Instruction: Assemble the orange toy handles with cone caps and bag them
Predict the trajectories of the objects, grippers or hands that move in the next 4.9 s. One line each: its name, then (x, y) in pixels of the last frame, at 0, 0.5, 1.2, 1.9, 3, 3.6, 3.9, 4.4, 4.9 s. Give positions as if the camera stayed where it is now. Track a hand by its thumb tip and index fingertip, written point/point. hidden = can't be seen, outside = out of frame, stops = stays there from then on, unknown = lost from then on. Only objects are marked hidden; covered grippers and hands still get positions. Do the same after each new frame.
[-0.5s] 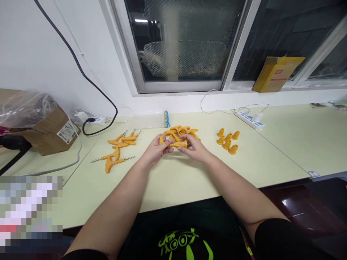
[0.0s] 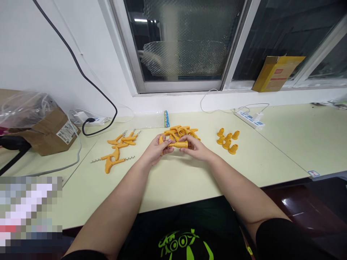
orange corkscrew handle: (163, 140) (164, 143) (198, 126) (193, 128) hidden hidden hidden hidden hidden
orange cone cap: (181, 145) (183, 147) (202, 134) (196, 137) stops
orange corkscrew handle: (111, 165) (111, 165) (111, 165) hidden (143, 143) (145, 142) (152, 140) (162, 139) (166, 141)
orange cone cap: (220, 140) (220, 140) (220, 140) (220, 140) (220, 142) (202, 132) (194, 134) (191, 136) (185, 142)
left hand: (173, 140)/(164, 141) (175, 142)/(166, 142) (162, 140)/(159, 137) (135, 160)/(134, 153) (150, 144)/(146, 135) (151, 143)/(145, 139) (161, 138)/(156, 131) (169, 140)/(164, 134) (174, 141)/(170, 138)
right hand: (181, 151)/(179, 142) (180, 152)/(179, 144) (200, 135)/(205, 135) (193, 129)/(197, 133) (220, 138)/(221, 135) (206, 129)/(210, 126) (192, 133)/(195, 134) (190, 139)/(192, 133) (183, 146)/(184, 142)

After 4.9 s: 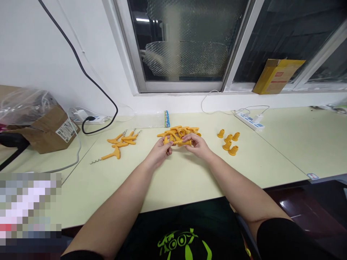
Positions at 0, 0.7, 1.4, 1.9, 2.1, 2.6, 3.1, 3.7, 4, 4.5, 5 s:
orange corkscrew handle: (168, 142) (167, 143) (164, 142) (171, 133) (172, 133) (160, 132) (164, 134) (163, 133) hidden hidden hidden
orange cone cap: (186, 142) (182, 145) (181, 147) (178, 143) (177, 140) (172, 142) (167, 144) (166, 141) stops
orange corkscrew handle: (114, 153) (114, 153) (114, 153) (114, 153) (114, 153) (114, 153) (114, 153) (114, 153) (114, 153) (112, 154) (145, 136)
orange cone cap: (227, 145) (227, 145) (227, 145) (227, 145) (227, 145) (227, 145) (227, 145) (227, 145) (228, 145) (228, 144) (204, 137)
left hand: (175, 142)/(170, 138) (179, 146)/(169, 140) (175, 146)/(166, 134) (180, 153)/(180, 141) (177, 147)/(179, 145) (162, 141)/(163, 139) (164, 139)/(165, 138) (169, 147)/(166, 137) (168, 146)/(163, 134) (110, 156)/(109, 156) (145, 144)/(145, 140)
right hand: (184, 146)/(184, 143) (182, 144)/(183, 143) (183, 142)/(182, 143) (179, 145)/(186, 144) (177, 147)/(181, 146) (181, 147)/(182, 146) (183, 152)/(180, 146) (186, 146)/(185, 145) (214, 131)/(214, 130) (226, 146)/(227, 143) (205, 143)/(202, 134)

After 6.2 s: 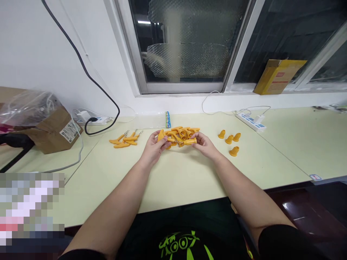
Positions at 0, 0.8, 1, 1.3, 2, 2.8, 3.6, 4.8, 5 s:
orange corkscrew handle: (162, 137) (168, 141) (170, 144) (171, 147) (166, 141) (151, 137) (154, 137) (170, 132) hidden
orange cone cap: (190, 142) (186, 144) (186, 146) (189, 151) (183, 144) (162, 131) (165, 131) (162, 129) hidden
left hand: (168, 138)/(161, 133) (177, 142)/(172, 142) (182, 149)/(172, 144) (183, 152)/(173, 149) (176, 141)/(168, 141) (165, 137)/(152, 137) (170, 141)/(157, 136) (166, 137)/(156, 131) (163, 137)/(155, 132)
right hand: (191, 146)/(192, 139) (186, 147)/(188, 142) (185, 143)/(188, 145) (185, 145)/(185, 153) (188, 138)/(186, 147) (182, 144)/(180, 143) (174, 143)/(173, 137) (181, 142)/(178, 136) (186, 135)/(186, 132)

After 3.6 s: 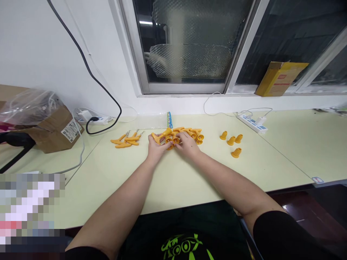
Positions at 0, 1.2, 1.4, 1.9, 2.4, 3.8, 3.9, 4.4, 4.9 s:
orange corkscrew handle: (156, 137) (172, 133) hidden hidden hidden hidden hidden hidden hidden
orange corkscrew handle: (133, 138) (133, 138) (133, 138) (135, 136) (136, 137) (167, 142) (167, 142) (170, 146) (169, 146)
orange cone cap: (236, 152) (236, 152) (236, 152) (236, 152) hidden (187, 142) (187, 143) (187, 149) (188, 149)
left hand: (172, 142)/(159, 136) (168, 138)/(158, 132) (165, 138)/(158, 133) (142, 143)/(139, 136) (138, 140)/(137, 138) (177, 144)/(168, 141) (178, 143)/(168, 141) (183, 150)/(170, 146) (181, 150)/(170, 146)
right hand: (176, 143)/(175, 138) (184, 143)/(181, 137) (188, 135)/(188, 132) (186, 138)/(187, 132) (217, 129)/(217, 127) (188, 144)/(186, 140) (185, 146)/(184, 141) (182, 142)/(182, 148) (184, 145)/(185, 149)

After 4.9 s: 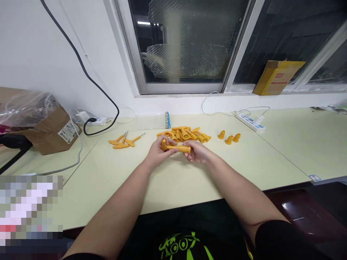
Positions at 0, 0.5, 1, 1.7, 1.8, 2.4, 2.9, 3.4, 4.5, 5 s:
orange corkscrew handle: (166, 146) (162, 142) (191, 125) hidden hidden hidden hidden hidden hidden hidden
orange cone cap: (184, 149) (177, 145) (202, 131) hidden hidden hidden hidden hidden hidden hidden
orange corkscrew handle: (131, 142) (131, 142) (136, 139) (141, 143) (142, 143) (144, 132) (158, 139) (164, 140) (161, 141) (165, 143)
orange cone cap: (221, 135) (221, 135) (221, 135) (222, 133) (222, 132) (223, 131) (193, 137) (185, 141) (180, 142) (182, 146)
left hand: (178, 150)/(167, 146) (174, 143)/(164, 142) (140, 140)/(139, 135) (144, 148)/(142, 143) (144, 147)/(143, 142) (142, 130)/(143, 129) (158, 135)/(159, 136) (169, 140)/(168, 140) (174, 143)/(162, 141) (177, 148)/(167, 144)
right hand: (182, 145)/(183, 149) (183, 154)/(179, 150) (198, 130)/(200, 128) (207, 130)/(208, 129) (218, 129)/(218, 126) (224, 130)/(224, 129) (189, 139)/(190, 134) (184, 145)/(182, 141) (180, 148)/(181, 140) (183, 139)/(181, 143)

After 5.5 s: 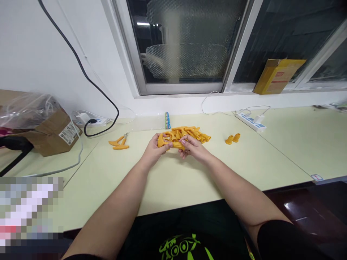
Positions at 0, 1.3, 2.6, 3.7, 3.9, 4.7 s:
orange corkscrew handle: (162, 142) (185, 130) hidden hidden hidden hidden
orange corkscrew handle: (121, 147) (127, 142) (154, 138) (165, 145) (165, 146) (161, 142)
orange cone cap: (229, 139) (229, 139) (189, 136) (184, 146) (184, 149) (178, 146)
left hand: (173, 144)/(166, 138) (134, 149)/(131, 144) (165, 139)/(157, 137) (177, 150)/(166, 143) (177, 151)/(167, 144) (173, 143)/(165, 140)
right hand: (180, 142)/(179, 143) (182, 131)/(183, 130) (189, 142)/(186, 130) (179, 146)/(182, 149) (179, 144)/(181, 152) (181, 152)/(178, 147)

